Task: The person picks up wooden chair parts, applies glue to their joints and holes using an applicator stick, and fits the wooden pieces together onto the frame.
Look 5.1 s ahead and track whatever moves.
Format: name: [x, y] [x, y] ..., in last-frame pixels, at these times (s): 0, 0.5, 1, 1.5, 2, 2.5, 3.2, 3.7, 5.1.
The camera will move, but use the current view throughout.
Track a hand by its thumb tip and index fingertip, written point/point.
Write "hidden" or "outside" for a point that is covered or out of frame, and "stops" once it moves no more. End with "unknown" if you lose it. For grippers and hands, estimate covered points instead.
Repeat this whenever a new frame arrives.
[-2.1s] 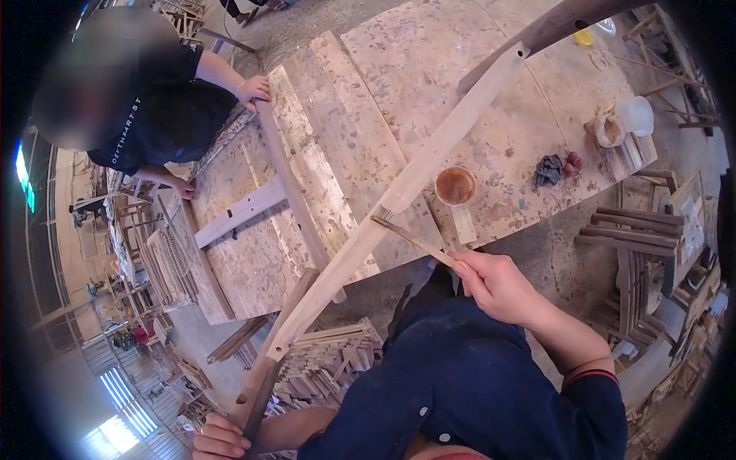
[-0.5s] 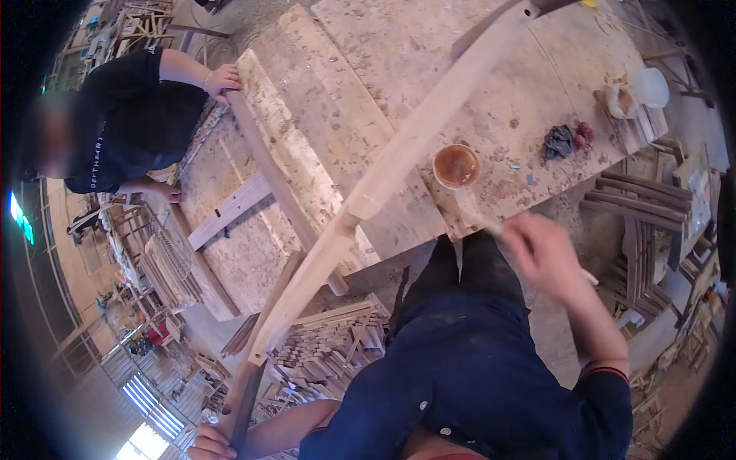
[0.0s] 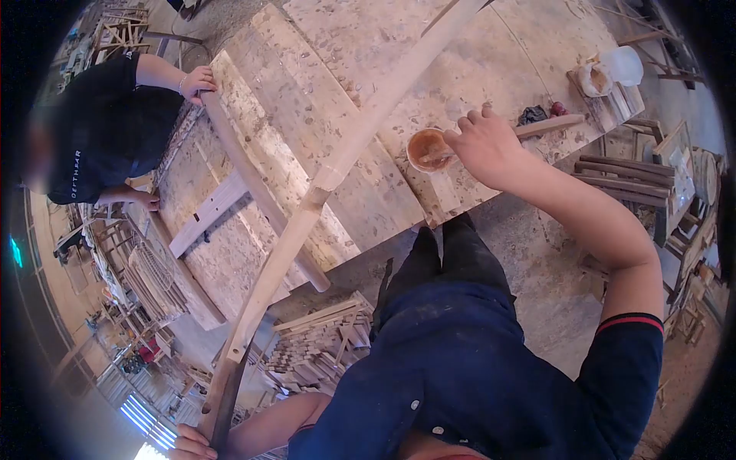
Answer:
wooden chair side frame: [331, 175] [328, 179] [322, 180] [324, 159] [329, 167] [314, 208] [310, 230] [337, 193] [294, 172]
wooden glue applicator stick: [506, 137] [496, 140] [490, 156] [485, 193] [471, 237] [437, 262] [428, 266] [420, 247] hidden
left hand: outside outside outside outside outside outside outside outside [268, 415]/[281, 368]
right hand: [468, 151]/[460, 142] [459, 153]/[456, 147] [474, 157]/[467, 146] [480, 182]/[472, 181] [457, 209]/[449, 217] [428, 263]/[433, 250] [430, 270]/[426, 256] [423, 241]/[423, 249] unknown

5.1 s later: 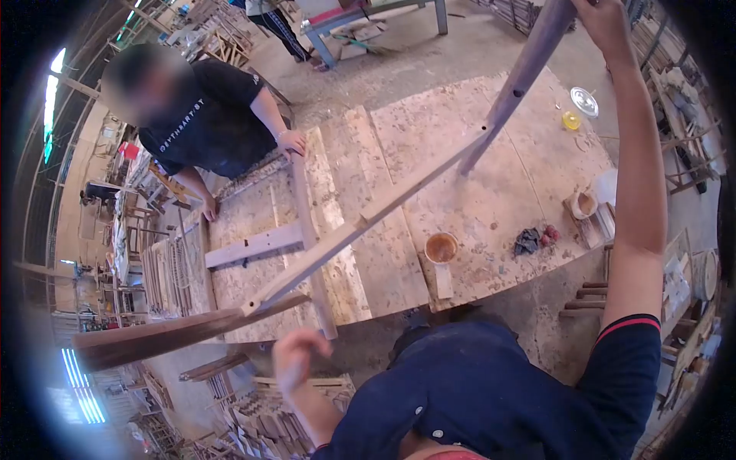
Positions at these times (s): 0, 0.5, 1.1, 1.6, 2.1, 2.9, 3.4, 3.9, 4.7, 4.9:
wooden chair side frame: [374, 214] [336, 213] [221, 278] [262, 269] [244, 282] [233, 267] [234, 271] [227, 274] stops
wooden glue applicator stick: hidden [611, 66] [481, 154] [485, 246] [479, 250] [474, 268] [472, 258] [427, 207] [410, 206] [412, 213]
left hand: [280, 356]/[303, 335] [221, 307]/[232, 248] [82, 300]/[104, 231] [185, 257]/[197, 217] [195, 259]/[193, 224] [191, 251]/[199, 224] [190, 252]/[196, 228] [189, 255]/[199, 223] stops
right hand: outside outside [468, 152]/[471, 146] [463, 251]/[464, 249] [454, 251]/[458, 250] [471, 266]/[472, 262] [465, 255]/[466, 252] [412, 211]/[408, 206] [392, 217]/[395, 216] [396, 219]/[397, 218]

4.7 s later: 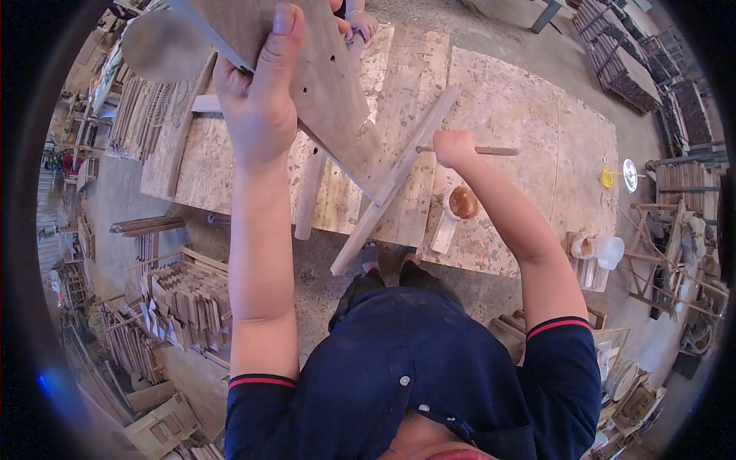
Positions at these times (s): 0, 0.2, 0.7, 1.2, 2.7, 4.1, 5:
wooden chair side frame: [324, 83] [324, 82] [323, 77] [328, 77] [289, 75] [458, 107] [352, 103]
wooden glue applicator stick: [466, 149] [462, 157] [463, 158] [469, 167] [500, 210] [646, 414] [499, 217]
left hand: [285, 5]/outside [287, 5]/outside [286, 5]/outside [294, 7]/outside outside [421, 112]/[429, 111] [344, 75]/[364, 42]
right hand: [444, 148]/[444, 149] [445, 153]/[443, 152] [439, 151]/[441, 151] [449, 154]/[448, 153] [487, 188]/[481, 203] unknown

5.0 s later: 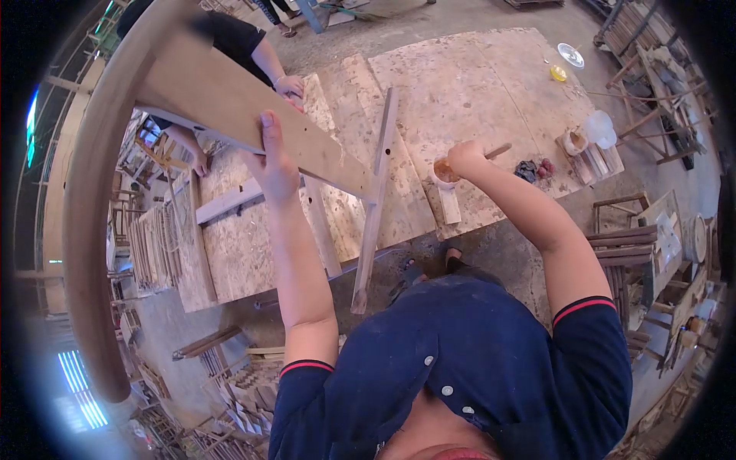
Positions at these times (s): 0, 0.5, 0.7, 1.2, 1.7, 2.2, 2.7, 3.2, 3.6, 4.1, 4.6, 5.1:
wooden chair side frame: [282, 129] [280, 128] [281, 127] [283, 122] [276, 127] [284, 124] [275, 127] [269, 132] [263, 133] [267, 129] [273, 130] [282, 122]
wooden glue applicator stick: [477, 160] [484, 171] [490, 176] [491, 182] [484, 185] [468, 151] [482, 180] [484, 185] [475, 184] [473, 176] [473, 190] [456, 144]
glue cup with wooden tab: [446, 171] [446, 171] [446, 171] [446, 171] [446, 171] [446, 171] [441, 169] [433, 176] [430, 181] [429, 175] stops
left hand: [264, 114]/[269, 93] [272, 116]/[277, 92] [272, 115]/[278, 95] [273, 114]/[285, 99] [259, 119]/[264, 96] [276, 118]/[276, 93] [259, 120]/[270, 101] [245, 122]/[260, 105] [241, 125]/[252, 101] [245, 125]/[257, 98] [252, 124]/[259, 96] [264, 121]/[270, 96]
right hand: [459, 164]/[460, 161] [465, 169]/[467, 168] [472, 170]/[473, 165] [474, 175]/[474, 167] [475, 184]/[479, 179] [452, 163]/[452, 159] [463, 177]/[463, 170] [463, 180]/[462, 170] [452, 180]/[450, 172] [450, 179]/[448, 175] [463, 193]/[463, 185] [444, 147]/[441, 143]

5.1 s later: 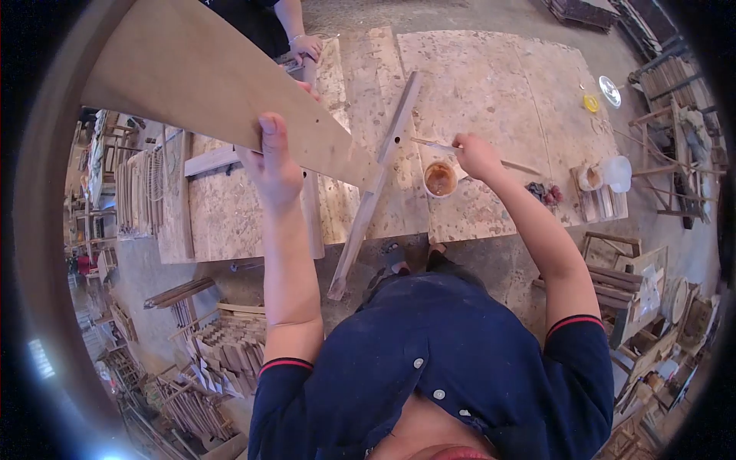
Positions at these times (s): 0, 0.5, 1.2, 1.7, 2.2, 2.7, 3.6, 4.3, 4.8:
wooden chair side frame: [285, 115] [271, 110] [265, 115] [285, 125] [275, 129] [275, 130] [285, 128] [238, 106] [293, 121]
wooden glue applicator stick: [474, 154] [450, 137] [446, 142] [445, 144] [430, 149] [446, 125] hidden [579, 167] [506, 170]
left hand: [261, 117]/[276, 74] [249, 119]/[267, 74] [228, 120]/[255, 72] [207, 119]/[239, 75] [190, 121]/[224, 79] [190, 124]/[225, 79] [212, 119]/[239, 75] [221, 117]/[242, 74] [266, 117]/[278, 71]
right hand: [460, 154]/[457, 148] [432, 137]/[430, 137] [427, 144]/[423, 139] [430, 147]/[427, 145] [424, 147]/[423, 147] [417, 131]/[417, 130] [414, 149]/[414, 147] [564, 134]/[561, 135] [481, 174]/[483, 171]

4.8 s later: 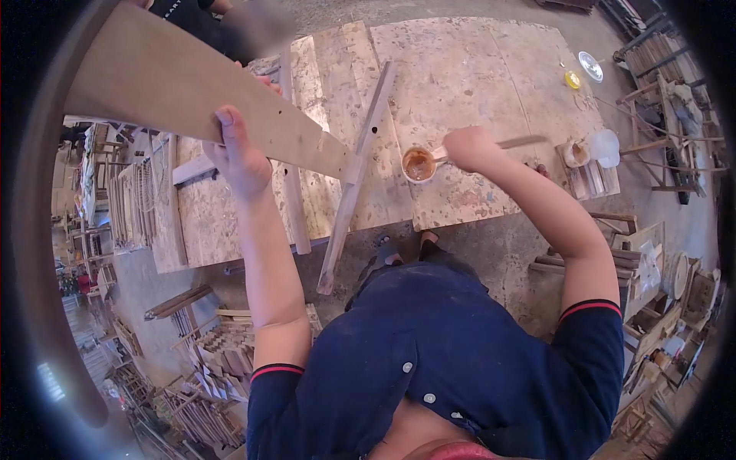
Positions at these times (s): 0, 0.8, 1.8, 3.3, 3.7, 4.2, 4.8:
wooden glue applicator stick: [483, 148] [451, 139] [464, 135] [466, 177] [455, 181] [479, 186] [434, 129]
glue cup with wooden tab: [419, 164] [419, 164] [419, 164] [419, 164] [419, 164] [417, 179] [416, 180]
right hand: [457, 154]/[460, 151] [429, 159]/[429, 151] [436, 145]/[436, 138] [441, 177]/[441, 169] [443, 178]/[446, 175] [462, 183]/[466, 180] [415, 127]/[414, 123]

